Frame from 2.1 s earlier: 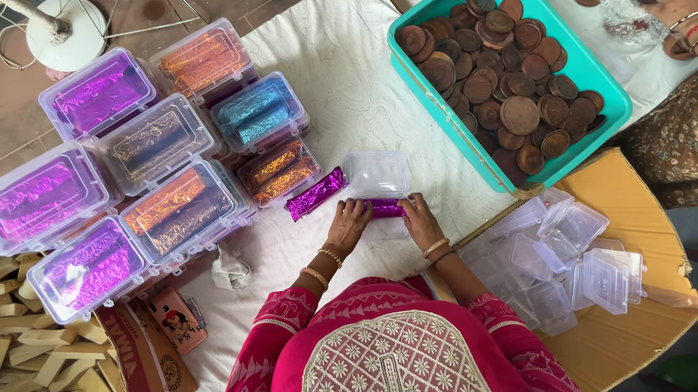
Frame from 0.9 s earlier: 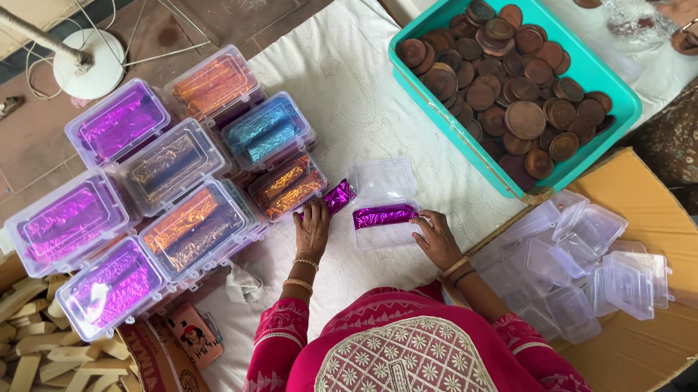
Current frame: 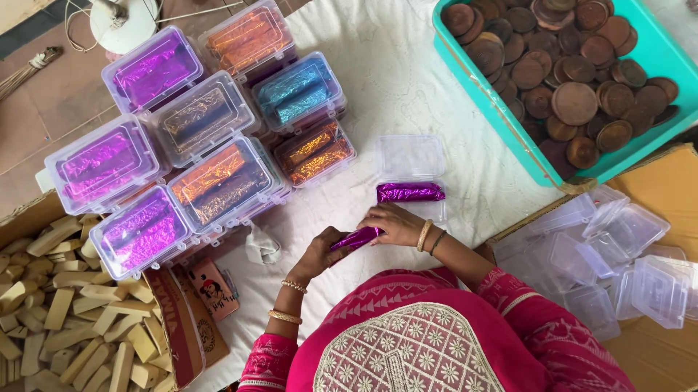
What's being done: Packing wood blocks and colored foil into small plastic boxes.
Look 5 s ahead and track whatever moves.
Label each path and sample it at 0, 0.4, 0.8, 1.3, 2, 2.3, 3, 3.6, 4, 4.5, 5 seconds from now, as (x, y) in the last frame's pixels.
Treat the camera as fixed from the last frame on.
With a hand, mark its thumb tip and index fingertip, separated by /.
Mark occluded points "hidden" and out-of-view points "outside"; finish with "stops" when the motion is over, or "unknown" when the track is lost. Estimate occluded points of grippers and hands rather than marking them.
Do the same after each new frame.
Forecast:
purple foil-wrapped block: (356, 240) (394, 234) (415, 209) (414, 212) (418, 209) (379, 219) (330, 229) (326, 228) (327, 227) (326, 223) (321, 227)
left hand: (350, 251)/(349, 236) (387, 246)/(388, 225) (409, 222)/(410, 209) (411, 223)/(409, 210) (405, 224)/(405, 203) (364, 218)/(351, 203) (319, 230)/(321, 228) (321, 237)/(310, 220) (322, 243)/(318, 225) (324, 237)/(320, 227) (319, 238)/(316, 229)
right hand: (373, 249)/(360, 228) (407, 247)/(400, 227) (432, 219)/(430, 209) (432, 220)/(429, 209) (426, 218)/(431, 194) (416, 213)/(422, 190) (342, 236)/(337, 233) (342, 238)/(338, 234) (345, 241)/(340, 237) (343, 236)/(336, 235) (321, 222)/(320, 216)

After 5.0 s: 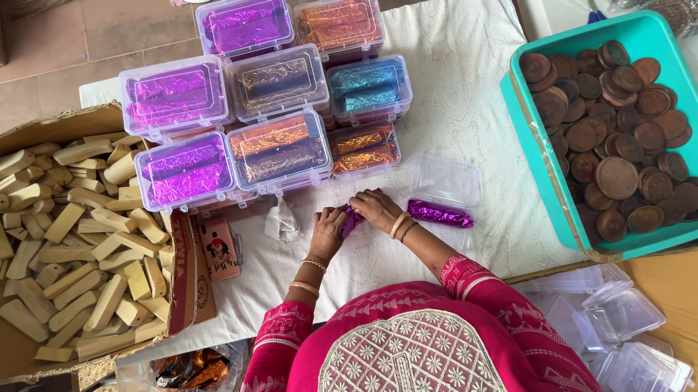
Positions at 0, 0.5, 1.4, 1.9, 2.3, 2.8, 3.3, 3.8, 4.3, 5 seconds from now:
purple foil-wrapped block: (353, 216) (350, 216) (351, 213) (361, 212) (366, 213) (403, 216) (452, 229) stops
left hand: (346, 225)/(347, 216) (354, 230)/(346, 216) (360, 223)/(355, 204) (363, 224)/(356, 201) (358, 229)/(352, 208) (392, 226)/(389, 205) (438, 234)/(441, 212) (434, 235)/(440, 220) (429, 229)/(438, 220) (435, 225)/(439, 215)
right hand: (355, 211)/(356, 205) (352, 208)/(353, 204) (354, 200)/(353, 196) (366, 216)/(363, 203) (378, 220)/(366, 203) (419, 228)/(413, 210) (463, 245)/(465, 224) (462, 243)/(462, 224) (466, 236)/(457, 217) (482, 236)/(465, 218)

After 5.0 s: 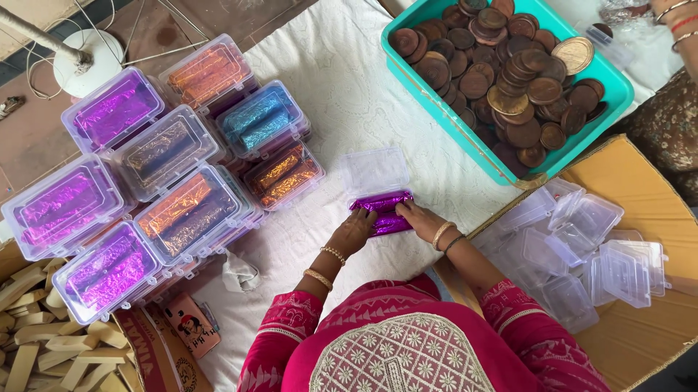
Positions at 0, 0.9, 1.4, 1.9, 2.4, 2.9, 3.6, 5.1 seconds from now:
clear plastic box with hinged lid: (381, 194) (381, 194) (381, 194) (381, 194) (381, 194) (381, 194) (381, 194) (377, 212)
purple foil-wrapped block: (381, 201) (381, 201) (381, 201) (381, 201) (381, 201) (381, 201) (381, 201) (377, 221)
purple foil-wrapped block: (388, 223) (387, 223) (386, 224) (386, 230) (388, 235) (387, 240) (385, 238) (382, 243)
left hand: (372, 227)/(373, 216) (371, 232)/(368, 214) (370, 228)/(367, 219) (372, 235)/(370, 223) (374, 247)/(370, 230) (372, 255)/(372, 232) (357, 250)/(378, 238) (362, 245)/(362, 223)
right hand: (418, 220)/(398, 209) (412, 210)/(405, 204) (397, 224)/(402, 212) (397, 234)/(403, 221) (400, 244)/(403, 225) (401, 251)/(399, 231) (405, 248)/(397, 234) (398, 234)/(392, 212)

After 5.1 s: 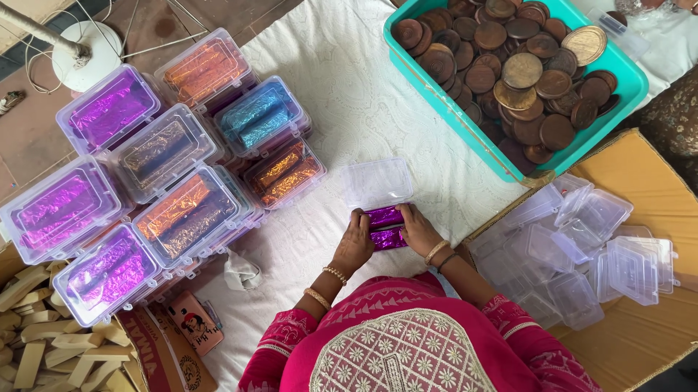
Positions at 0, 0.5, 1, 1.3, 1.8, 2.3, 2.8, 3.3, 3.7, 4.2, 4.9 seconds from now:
clear plastic box with hinged lid: (383, 207) (385, 206) (369, 197) (371, 197) (376, 212) (378, 217) (368, 205) (368, 205) (368, 205) (368, 203) (371, 222)
purple foil-wrapped block: (383, 217) (387, 215) (374, 205) (374, 205) (374, 205) (378, 207) stops
purple foil-wrapped block: (387, 238) (391, 237) (378, 226) stops
left hand: (367, 240)/(367, 218) (364, 241)/(363, 220) (356, 231)/(351, 209) (351, 220)/(340, 210) (331, 217)/(335, 207) (354, 240)/(343, 219) (341, 238)/(337, 225) (344, 238)/(354, 221) (346, 237)/(352, 219) (344, 236)/(342, 222) (351, 240)/(338, 219)
right hand: (403, 229)/(398, 207) (413, 198)/(418, 191) (396, 181)/(404, 168) (399, 172)/(398, 158) (412, 194)/(404, 191) (404, 231)/(404, 216) (426, 192)/(426, 185) (400, 225)/(392, 217) (402, 228)/(389, 218) (402, 182)/(406, 168) (399, 231)/(407, 212)

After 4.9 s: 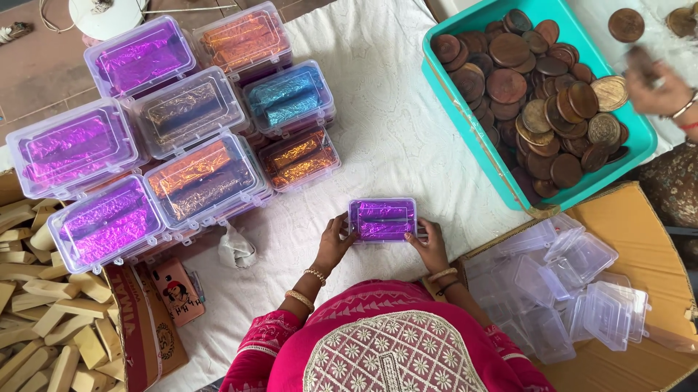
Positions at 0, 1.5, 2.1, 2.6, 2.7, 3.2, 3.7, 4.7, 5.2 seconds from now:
clear plastic box with hinged lid: (383, 220) (240, 269) (80, 238) (100, 221) stops
purple foil-wrapped block: (384, 210) (243, 249) (76, 220) (94, 206) (96, 205) stops
purple foil-wrapped block: (384, 231) (252, 278) (91, 245) (110, 231) stops
small white cloth: (237, 248) (237, 248) (237, 248) (237, 248) (237, 248) (237, 248) (291, 232) (387, 237) (382, 235)
left hand: (356, 235)/(347, 212) (208, 312)/(191, 281) (31, 291)/(25, 271) (65, 258)/(50, 249) (67, 256)/(53, 248) (178, 275)/(172, 270) (312, 270)/(300, 252) (199, 332)/(193, 322) (65, 366)/(44, 366)
right hand: (406, 234)/(416, 218) (377, 245)/(376, 241) (380, 240)/(380, 237) (379, 238)/(380, 235) (379, 238)/(379, 235) (375, 239)/(375, 237) (379, 239)/(378, 235) (385, 246)/(384, 234) unknown

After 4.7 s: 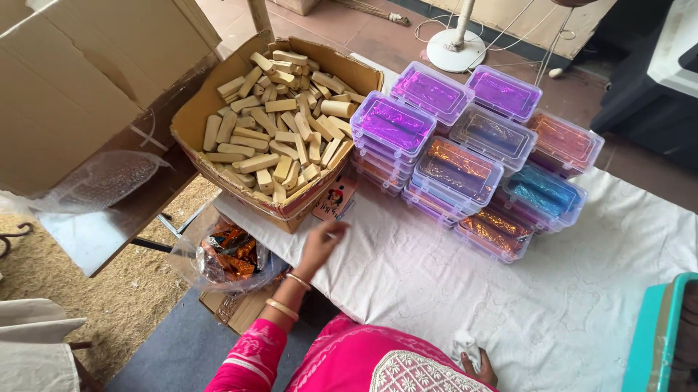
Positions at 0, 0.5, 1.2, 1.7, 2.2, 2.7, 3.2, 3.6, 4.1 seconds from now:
small white cloth: (466, 348) (468, 342) (471, 332) (462, 322) (526, 353) (464, 351) (487, 369) (480, 377) (467, 376)
pale wood block: hidden (262, 158) (323, 183) (476, 318) (514, 337) (477, 349) (482, 313) (461, 273) (455, 264)
left hand: (343, 235)/(348, 227) (265, 165)/(260, 154) (299, 193)/(303, 189) (451, 328)/(459, 316) (468, 311)/(468, 317) (460, 337)/(456, 344) (459, 294)/(450, 305) (434, 273)/(433, 257) (366, 241)/(370, 242)

